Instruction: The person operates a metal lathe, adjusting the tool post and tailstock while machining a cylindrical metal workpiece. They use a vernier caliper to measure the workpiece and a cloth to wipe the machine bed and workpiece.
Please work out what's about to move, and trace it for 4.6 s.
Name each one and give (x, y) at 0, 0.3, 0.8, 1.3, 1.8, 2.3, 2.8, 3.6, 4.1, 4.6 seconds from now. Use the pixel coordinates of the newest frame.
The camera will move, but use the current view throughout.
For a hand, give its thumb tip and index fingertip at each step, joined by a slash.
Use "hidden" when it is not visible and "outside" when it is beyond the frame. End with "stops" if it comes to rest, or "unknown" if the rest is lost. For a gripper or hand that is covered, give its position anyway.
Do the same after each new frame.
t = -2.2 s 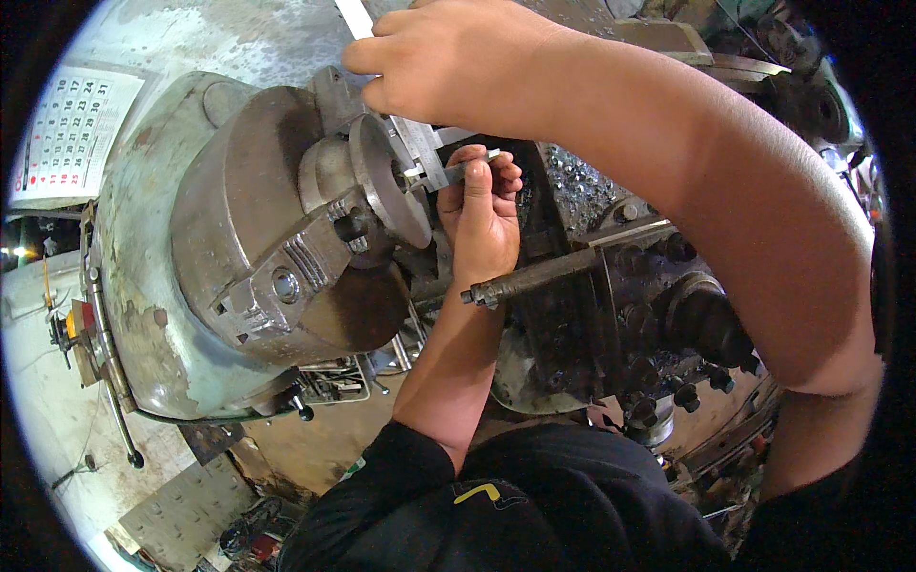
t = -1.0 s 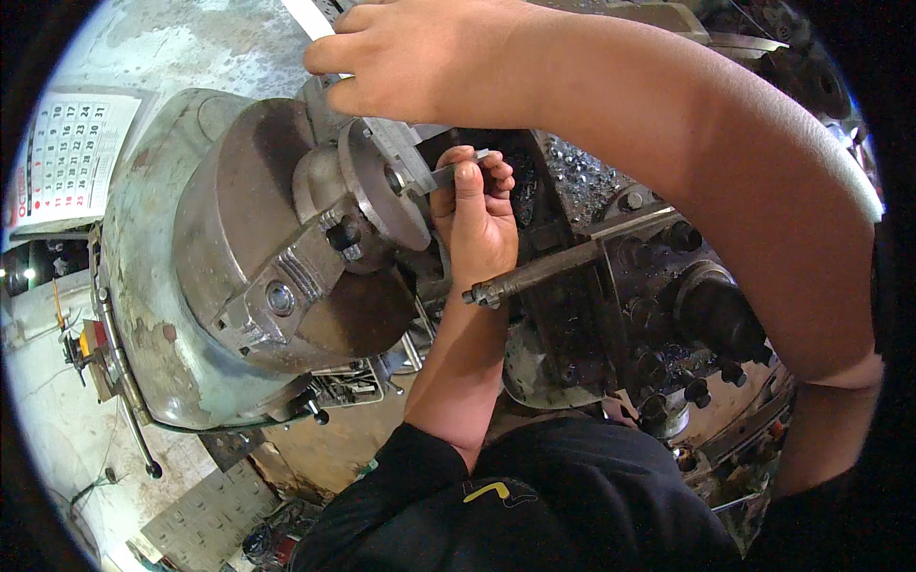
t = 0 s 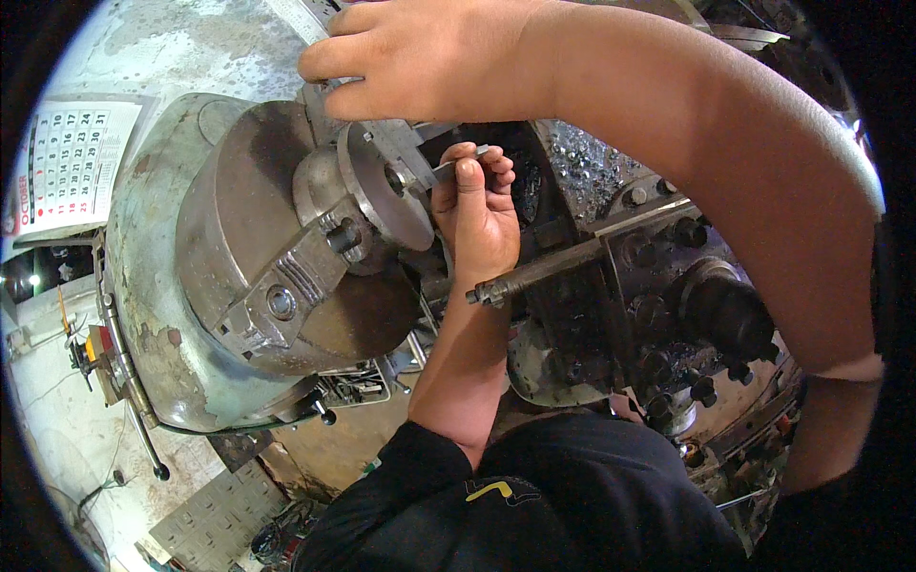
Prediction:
steel vernier caliper: (394, 136) (392, 138) (393, 137) (394, 137) (392, 137) (392, 136) (392, 136) (396, 125) (440, 21) (651, 217)
left hand: (462, 164)/(470, 149) (464, 167)/(469, 151) (462, 166)/(469, 149) (462, 166)/(469, 149) (462, 165)/(469, 148) (462, 164)/(468, 149) (463, 166)/(468, 151) (474, 160)/(478, 142) (508, 187)/(501, 159) (413, 466)/(407, 425)
right hand: (398, 90)/(354, 89) (400, 100)/(367, 96) (393, 100)/(362, 93) (390, 103)/(363, 96) (397, 103)/(368, 97) (393, 102)/(367, 93) (395, 101)/(370, 91) (411, 88)/(376, 85) outside (814, 251)/(813, 158)

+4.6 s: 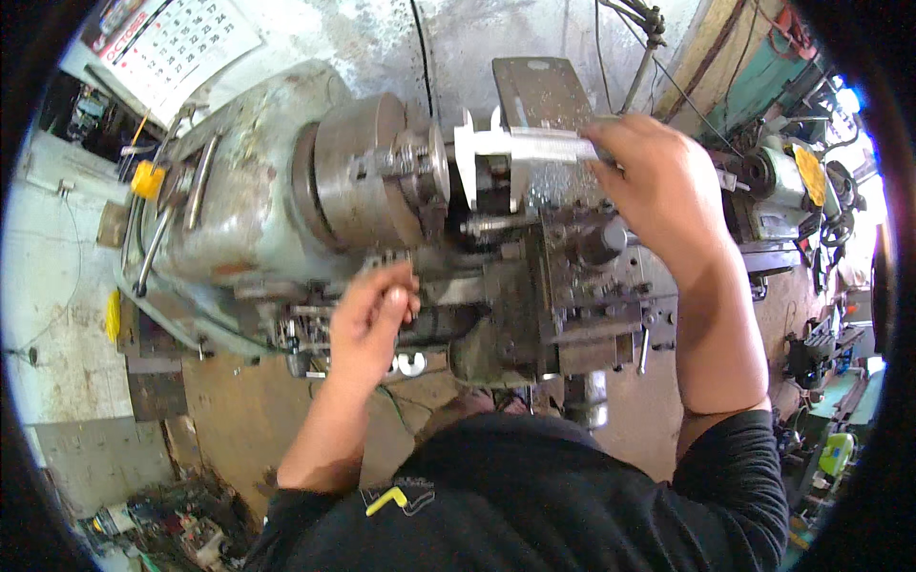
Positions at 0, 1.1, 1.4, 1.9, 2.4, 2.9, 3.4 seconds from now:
steel vernier caliper: (544, 144) (524, 446) (459, 450) (287, 400) (219, 376) (190, 390) (190, 402)
left hand: (405, 297)/(410, 272) (425, 475)/(409, 441) (372, 471)/(359, 439) (254, 408)/(252, 376) (206, 382)/(203, 356) (177, 392)/(174, 365) (173, 402)/(171, 373)
right hand: (605, 157)/(601, 132) (611, 445)/(608, 427) (553, 457)/(539, 435) (347, 430)/(317, 406) (247, 406)/(221, 382) (222, 423)/(192, 400) (224, 438)/(194, 414)

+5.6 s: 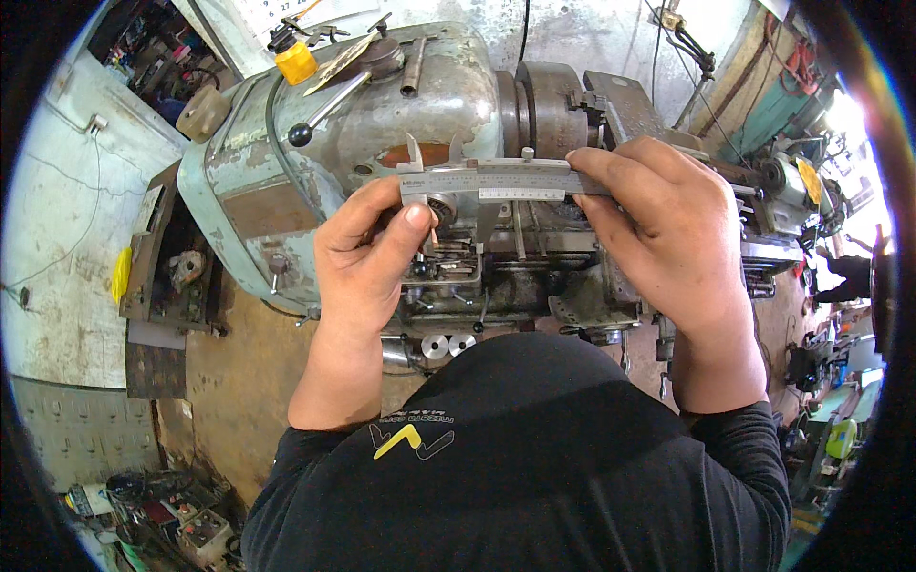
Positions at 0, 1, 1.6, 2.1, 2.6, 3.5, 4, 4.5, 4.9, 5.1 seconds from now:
carriage handwheel: (603, 329) (603, 329) (603, 329) (603, 329) (603, 329) (562, 324) (598, 331) (597, 331) (616, 327) (616, 327)
left hand: (424, 214)/(426, 188) (484, 248)/(471, 212) (248, 142)/(244, 135) (402, 126)/(391, 112) (590, 341)/(583, 338) (565, 334)/(559, 341) (585, 346)/(578, 350) (592, 365)/(575, 369) (614, 378)/(607, 393) (636, 385)/(622, 398)
right hand: (603, 198)/(587, 161) (507, 191)/(499, 183) (619, 369)/(622, 355) (614, 441)/(614, 448) (666, 433)/(668, 430) (731, 422)/(728, 419) (762, 326)/(760, 325) (779, 160)/(778, 156) stops

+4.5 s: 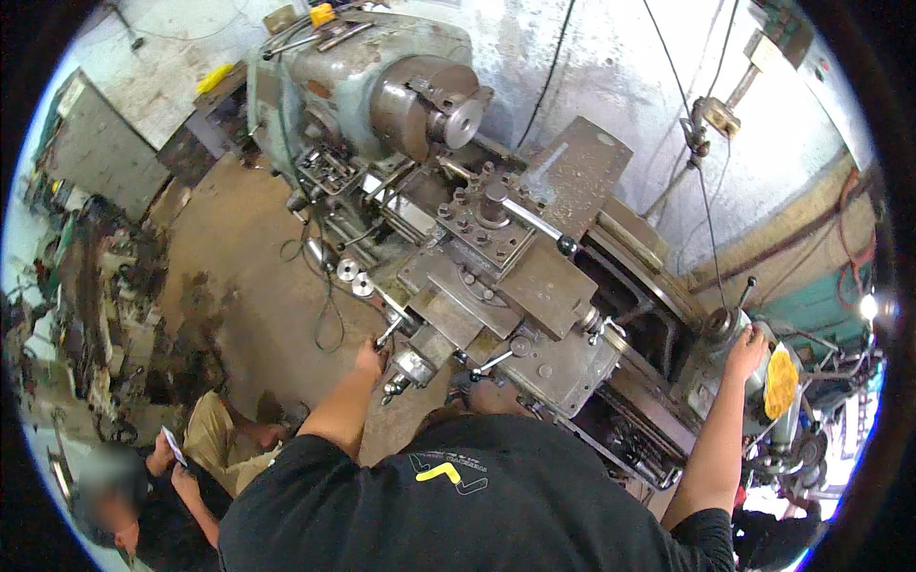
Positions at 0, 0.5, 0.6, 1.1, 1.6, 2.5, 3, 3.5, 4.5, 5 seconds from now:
left hand: (389, 353)/(379, 347) (384, 370)/(375, 382) (388, 390)/(374, 392) (380, 388)/(374, 385) (387, 386)/(383, 384) (399, 382)/(394, 379) (416, 419)/(403, 400) (372, 413)/(366, 390) (164, 425)/(175, 426) (167, 432)/(172, 429)
right hand: (749, 332)/(754, 330) (746, 331)/(750, 327) (746, 331)/(750, 326) (744, 329)/(751, 325) (747, 326)/(752, 325) (744, 319)/(755, 318) (739, 323)/(749, 319) (493, 400)/(491, 393) (471, 352)/(453, 352) (477, 351)/(463, 342)

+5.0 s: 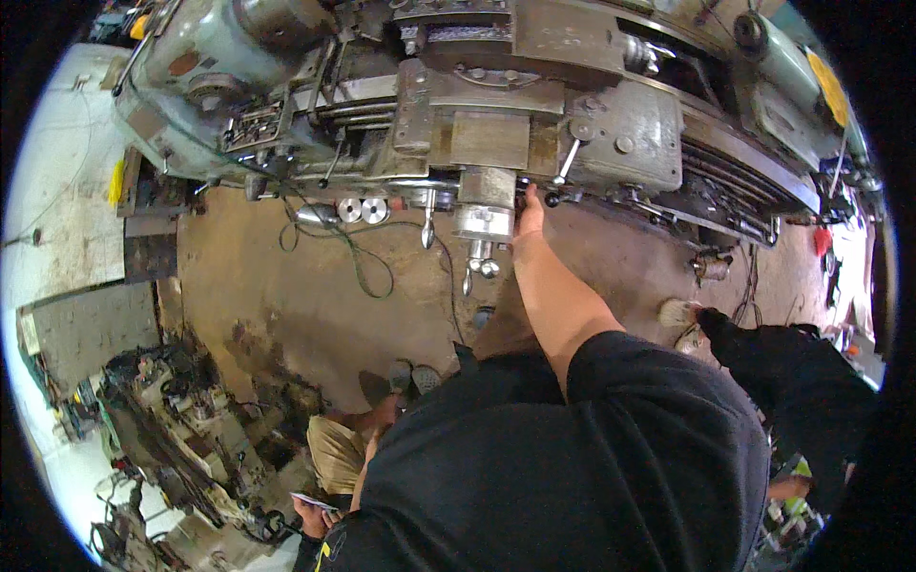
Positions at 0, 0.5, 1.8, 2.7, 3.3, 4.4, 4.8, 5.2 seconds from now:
small metal switch lever: hidden hidden hidden (163, 161) (165, 162) (179, 144) (176, 143) (181, 153)
left hand: (299, 493)/(301, 485) (392, 404)/(392, 391) (397, 353)/(398, 343) (240, 213)/(242, 216) (182, 156)/(176, 161) (196, 143)/(196, 147) (189, 136)/(183, 143) (203, 153)/(193, 153)
right hand: (530, 182)/(510, 182) (535, 205)/(514, 197) (602, 303)/(606, 292) (609, 259)/(609, 258) (573, 331)/(576, 327) (528, 328)/(532, 329) (504, 376)/(512, 367) (496, 386)/(505, 380)

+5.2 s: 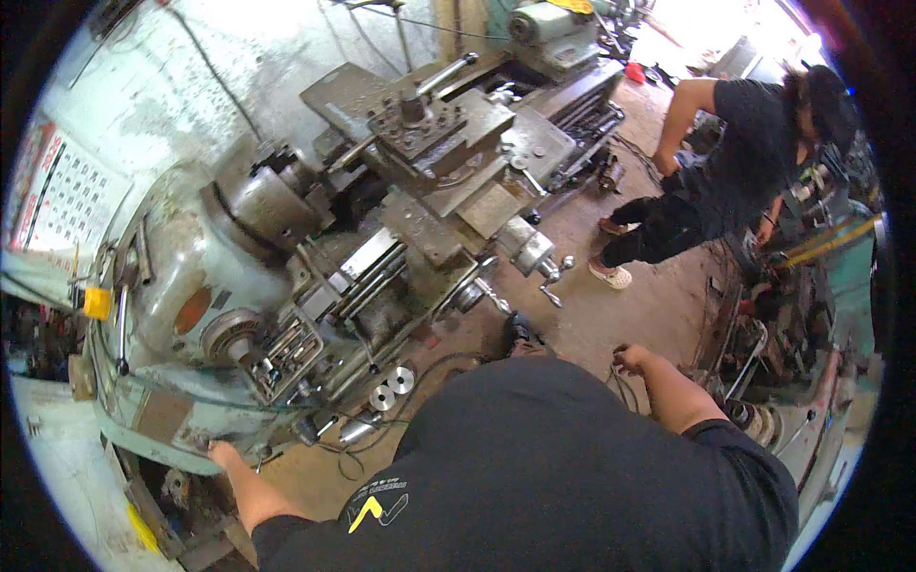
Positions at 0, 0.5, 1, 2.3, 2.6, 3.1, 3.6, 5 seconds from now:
cross-slide crank handle with dial: (548, 267) (548, 267) (548, 267) (541, 271) (544, 268) (545, 273) (545, 276) (533, 293)
left hand: (226, 438)/(215, 444) (227, 439)/(220, 442) (439, 419)/(438, 409) (508, 294)/(526, 303) (517, 294)/(527, 313) (574, 288)/(571, 285) (566, 294)/(564, 300) (533, 319)/(531, 322)
right hand: (615, 359)/(612, 353) (633, 288)/(630, 274) (629, 377)/(626, 369) (665, 253)/(659, 246) (685, 246)/(681, 244) (625, 171)/(620, 167) (613, 142)/(610, 140) (602, 169)/(600, 173)

